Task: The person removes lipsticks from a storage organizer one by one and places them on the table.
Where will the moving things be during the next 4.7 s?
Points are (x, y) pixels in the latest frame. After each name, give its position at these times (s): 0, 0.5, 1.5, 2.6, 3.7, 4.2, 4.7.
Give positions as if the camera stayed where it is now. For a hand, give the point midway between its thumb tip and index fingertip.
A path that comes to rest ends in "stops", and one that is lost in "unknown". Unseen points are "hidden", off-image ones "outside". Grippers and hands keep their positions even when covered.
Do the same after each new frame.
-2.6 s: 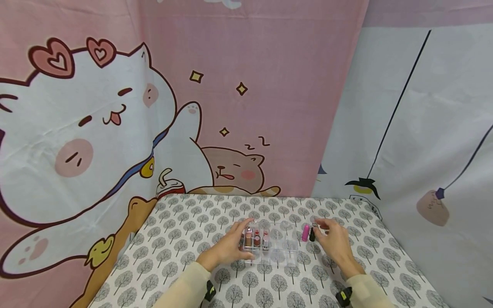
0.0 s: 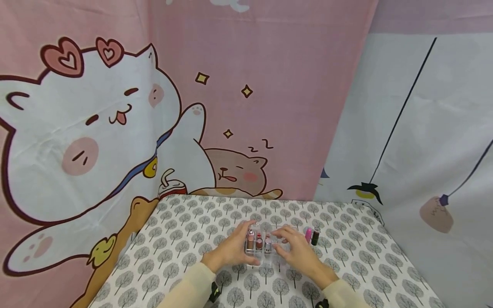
clear-capped lipstick with silver and dark red base: (268, 246) (268, 246) (267, 247) (268, 245) (268, 243) (269, 240) (272, 237)

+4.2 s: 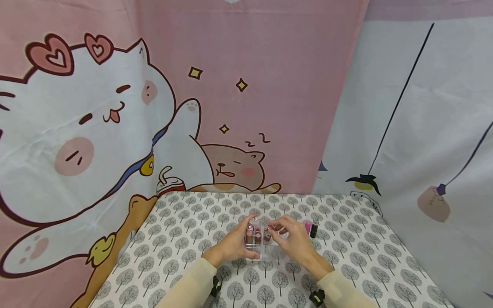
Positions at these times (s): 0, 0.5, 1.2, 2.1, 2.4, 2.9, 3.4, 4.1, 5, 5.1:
clear-capped lipstick with silver and dark red base: (267, 235) (271, 232) (281, 227) (300, 221) (305, 219) (313, 217) (320, 217) (326, 223) (325, 232) (325, 232)
right hand: (274, 229) (277, 226) (288, 221) (308, 212) (314, 210) (323, 208) (330, 209) (335, 216) (332, 225) (332, 226)

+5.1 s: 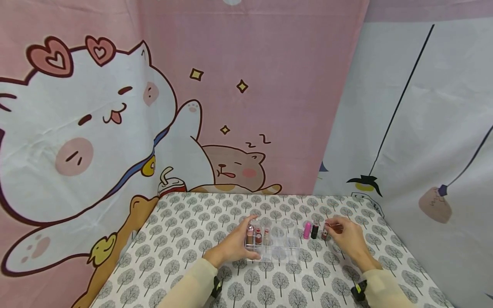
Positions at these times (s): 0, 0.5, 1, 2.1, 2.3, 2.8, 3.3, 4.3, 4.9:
right hand: (332, 227) (332, 228) (331, 227) (331, 219) (328, 218) (324, 219) (317, 220) (295, 226) (283, 229)

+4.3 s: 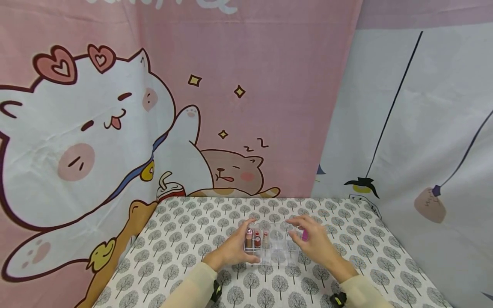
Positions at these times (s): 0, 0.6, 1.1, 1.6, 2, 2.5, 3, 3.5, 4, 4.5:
right hand: (293, 228) (282, 231) (275, 233) (273, 233) (272, 233) (271, 234) (271, 233) (271, 232) (273, 230) (276, 225)

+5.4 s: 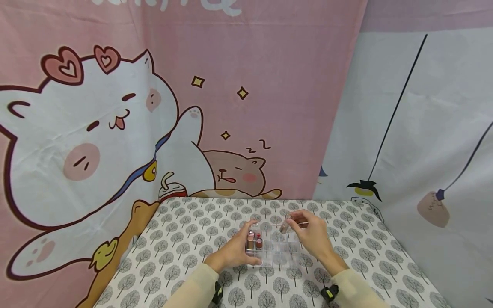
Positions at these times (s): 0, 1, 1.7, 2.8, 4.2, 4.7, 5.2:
slim beige-pink lipstick: (285, 226) (304, 220) (321, 218) (337, 230) (335, 238) stops
right hand: (294, 220) (315, 212) (334, 208) (346, 222) (342, 231) (341, 227) (337, 224)

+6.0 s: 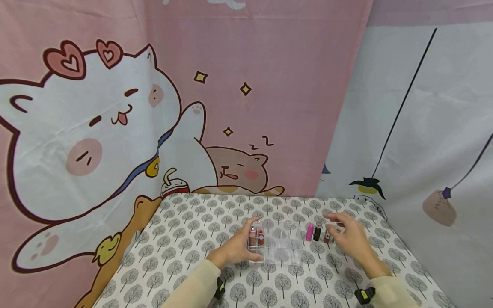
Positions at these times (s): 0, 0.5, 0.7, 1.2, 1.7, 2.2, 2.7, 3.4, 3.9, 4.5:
right hand: (331, 222) (322, 224) (317, 225) (303, 230) (288, 234) (278, 237) (271, 238) (266, 238) stops

